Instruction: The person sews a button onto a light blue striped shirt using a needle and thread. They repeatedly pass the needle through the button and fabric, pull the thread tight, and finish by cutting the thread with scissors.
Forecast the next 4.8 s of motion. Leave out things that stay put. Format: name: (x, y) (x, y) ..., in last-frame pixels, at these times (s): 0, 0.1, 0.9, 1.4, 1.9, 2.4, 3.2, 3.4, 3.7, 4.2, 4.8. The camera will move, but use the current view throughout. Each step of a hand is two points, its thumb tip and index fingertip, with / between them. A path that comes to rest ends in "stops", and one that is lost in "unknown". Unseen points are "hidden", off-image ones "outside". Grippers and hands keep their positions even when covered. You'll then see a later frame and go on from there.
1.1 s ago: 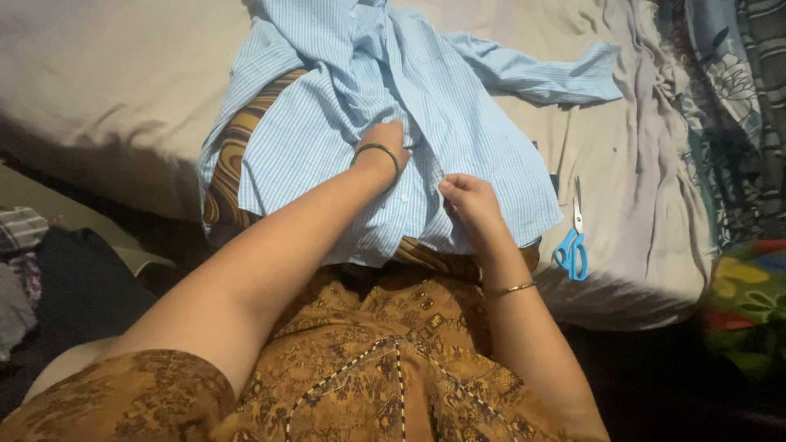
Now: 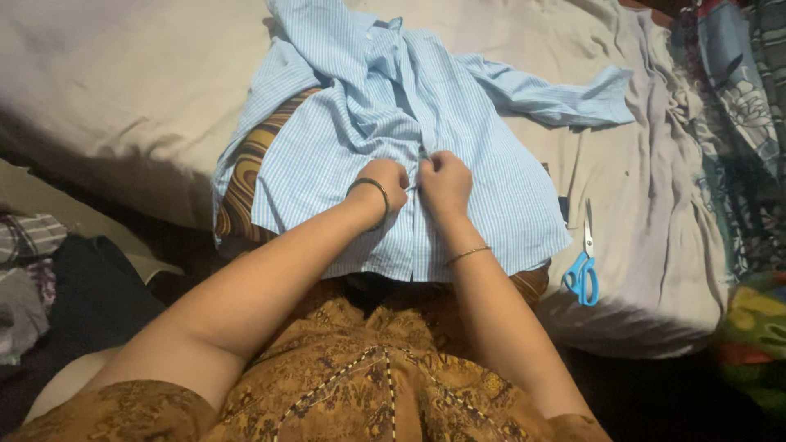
left hand: (401, 188)/(404, 183) (409, 169)/(406, 169) (412, 157)/(410, 154) (415, 158)/(412, 161) (414, 160)/(413, 163) (411, 160)/(412, 164) (410, 154)/(408, 159) (409, 157)/(407, 163) (409, 158)/(410, 166) (409, 161)/(409, 169) (406, 157)/(404, 170)
right hand: (422, 157)/(432, 157) (432, 156)/(436, 157) (425, 164)/(429, 162) (425, 165)/(429, 161) (426, 162)/(421, 162) stops

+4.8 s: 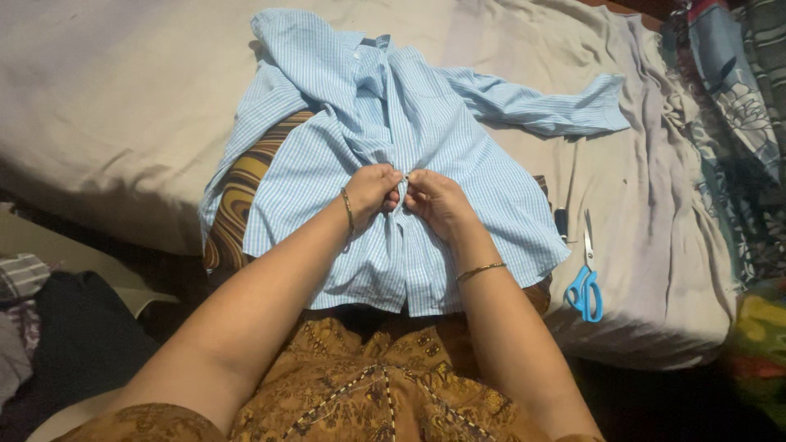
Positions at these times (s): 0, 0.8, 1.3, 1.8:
left hand: (400, 172)/(399, 185) (400, 178)/(397, 186) (382, 180)/(384, 152) (391, 192)/(387, 153)
right hand: (415, 176)/(412, 181) (416, 178)/(412, 182) (406, 192)/(417, 176) (533, 187)/(540, 163)

